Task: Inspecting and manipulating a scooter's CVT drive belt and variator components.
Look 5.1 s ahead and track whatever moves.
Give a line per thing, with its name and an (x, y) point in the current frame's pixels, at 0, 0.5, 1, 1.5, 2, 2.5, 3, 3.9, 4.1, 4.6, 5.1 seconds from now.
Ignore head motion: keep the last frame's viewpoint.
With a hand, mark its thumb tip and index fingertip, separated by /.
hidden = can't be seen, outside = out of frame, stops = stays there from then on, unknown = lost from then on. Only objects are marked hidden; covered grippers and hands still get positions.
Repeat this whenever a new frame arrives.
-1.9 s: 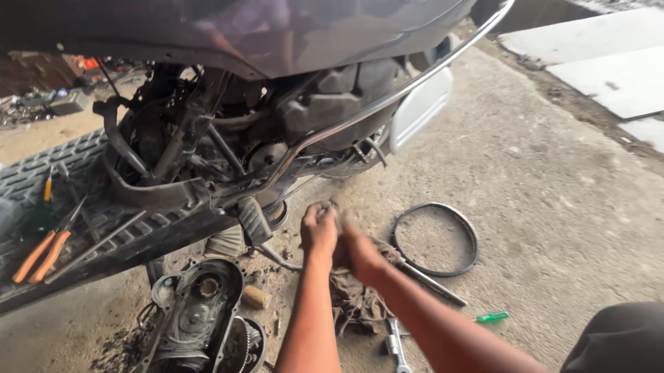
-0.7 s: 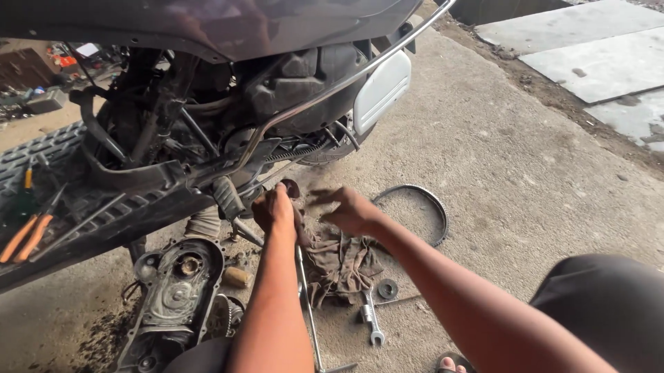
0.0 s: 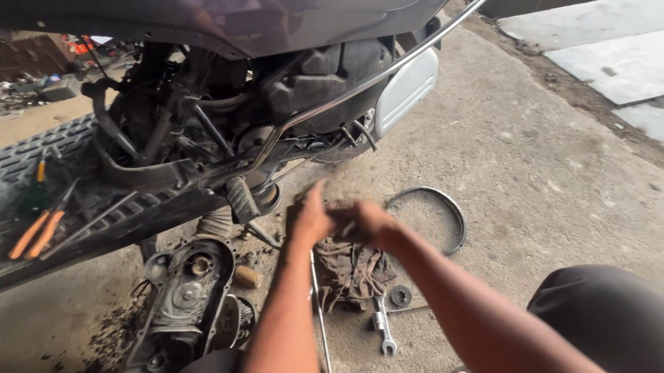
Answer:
small dark greasy cloth: (343, 223) (345, 204) (339, 205) (340, 213) (339, 199) (351, 192) (357, 214) (349, 209) (357, 209) (331, 211) (330, 216)
small metal starter pinion: (313, 187) (326, 188) hidden hidden hidden hidden hidden hidden (344, 191) (330, 194) (315, 197)
left hand: (331, 217)/(324, 179) (332, 188)/(325, 194) (336, 179)/(324, 198) (322, 172)/(326, 189) (319, 169)/(341, 184) (361, 180)/(341, 181) (346, 212)/(341, 195) (345, 177)/(332, 192) (352, 178)/(341, 186) (328, 208)/(324, 210) (320, 195)/(315, 201)
right hand: (337, 204)/(330, 211) (348, 184)/(341, 197) (343, 201)/(339, 198) (341, 175)/(313, 197) (325, 206)/(317, 184) (352, 178)/(347, 184) (350, 200)/(357, 210) (350, 211)/(350, 204) (363, 175)/(337, 193) (366, 155)/(363, 166) (346, 196)/(337, 173)

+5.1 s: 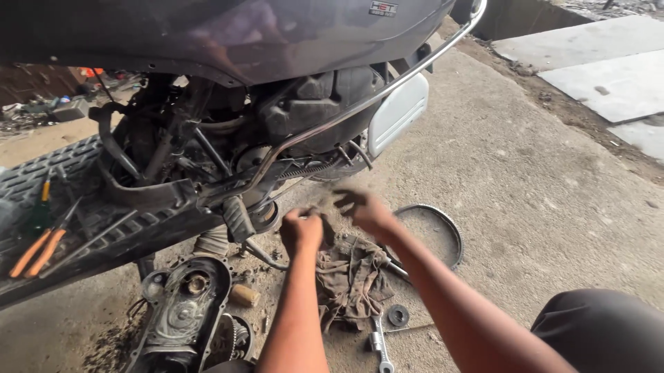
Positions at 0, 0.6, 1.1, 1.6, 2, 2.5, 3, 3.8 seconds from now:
small dark greasy cloth: (325, 230) (345, 221) (339, 236) (341, 245) hidden hidden hidden (312, 235)
small metal starter pinion: (310, 211) (342, 214) (323, 217) (315, 197) (309, 183) hidden hidden hidden
left hand: (315, 209)/(310, 215) (332, 200)/(327, 210) (326, 221)/(321, 219) (331, 239)/(323, 244) (347, 251)/(337, 255) (352, 255)/(344, 259) (350, 254)/(342, 257) (297, 214)/(291, 221)
right hand: (340, 210)/(331, 188) (337, 228)/(344, 224) (341, 241)/(327, 236) (340, 245)/(338, 243) (300, 190)/(302, 187) (301, 183)/(299, 179) (311, 186)/(309, 176) (321, 249)/(301, 232)

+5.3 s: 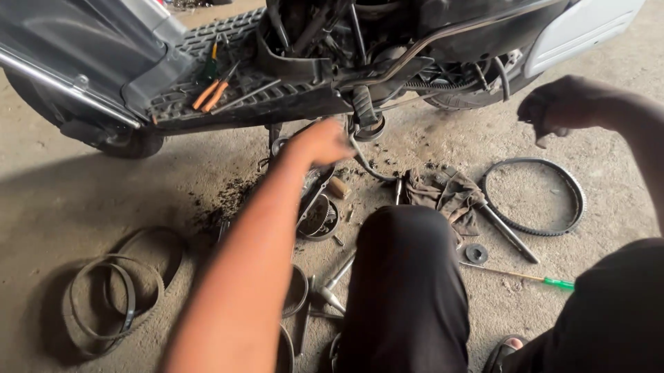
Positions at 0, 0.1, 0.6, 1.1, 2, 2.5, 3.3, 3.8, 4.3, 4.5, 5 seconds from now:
toothed metal variator pulley plate: (315, 216) (315, 216) (315, 216) (304, 212) (398, 169) (462, 141) hidden hidden (412, 192) (423, 195) (400, 192)
finned variator fan disc: hidden hidden hidden hidden (388, 173) (442, 143) hidden hidden (400, 197) (411, 201) (457, 182)
small dark greasy cloth: (537, 112) (543, 111) (509, 112) (513, 114) (493, 138) (544, 139) (476, 192) (467, 193) (451, 188) (449, 192) (483, 182)
left hand: (352, 153)/(344, 149) (323, 170)/(315, 166) (308, 205)/(305, 219) (297, 229)/(304, 228) (368, 177)/(373, 180) (423, 142)/(421, 146) (389, 207)/(386, 206) (380, 209)/(380, 215) (388, 205)/(371, 196) (399, 209)/(383, 203) (384, 202)/(376, 204)
right hand: (526, 121)/(521, 116) (538, 132)/(527, 116) (507, 122)/(495, 115) (513, 125)/(499, 120) (488, 145)/(489, 140) (534, 129)/(530, 135) (476, 202)/(472, 201) (467, 207)/(463, 209) (434, 198)/(440, 200) (429, 201)/(434, 201) (470, 183)/(471, 192)

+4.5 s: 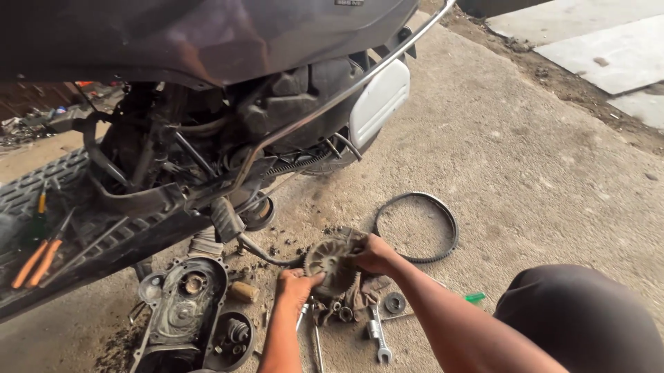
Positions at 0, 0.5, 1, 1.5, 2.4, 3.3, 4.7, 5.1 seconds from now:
toothed metal variator pulley plate: (329, 267) (310, 270) (314, 259) (322, 252) (319, 236) (317, 230) (324, 233) (321, 227)
finned variator fan disc: (331, 264) (361, 232) (357, 237) (353, 242) (353, 227) (350, 221) (333, 214) (339, 200)
small dark greasy cloth: (359, 243) (382, 225) (378, 230) (373, 234) (374, 227) (366, 217) (355, 209) (364, 196)
left hand: (323, 278)/(307, 276) (306, 276)/(300, 280) (304, 263)/(303, 268) (312, 258)/(303, 263) (310, 238)/(301, 240) (301, 231)/(298, 233) (308, 228)/(304, 234) (306, 226)/(296, 226)
right hand: (345, 260)/(351, 256) (372, 231)/(377, 236) (369, 238)/(374, 241) (357, 239)/(365, 243) (362, 231)/(365, 234) (363, 226)/(354, 215) (350, 215)/(344, 202) (355, 209)/(345, 196)

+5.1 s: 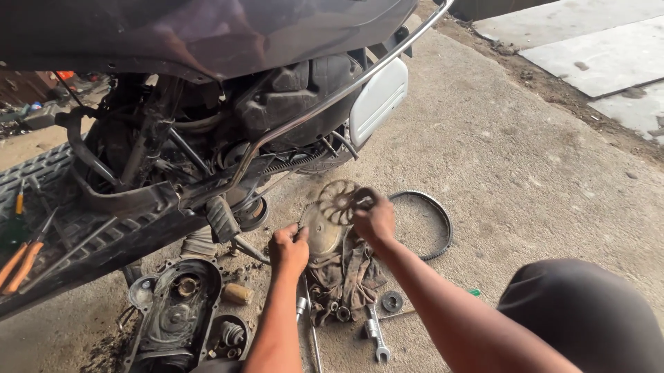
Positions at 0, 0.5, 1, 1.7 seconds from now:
toothed metal variator pulley plate: (321, 229) (319, 229) (318, 226) (312, 213)
finned variator fan disc: (340, 202) (339, 207) (341, 232) (347, 229)
small dark greasy cloth: (365, 198) (364, 204) (356, 220) (370, 218)
right hand: (356, 211)/(346, 198) (354, 219)/(346, 205) (358, 227)/(349, 216) (354, 233)/(357, 228)

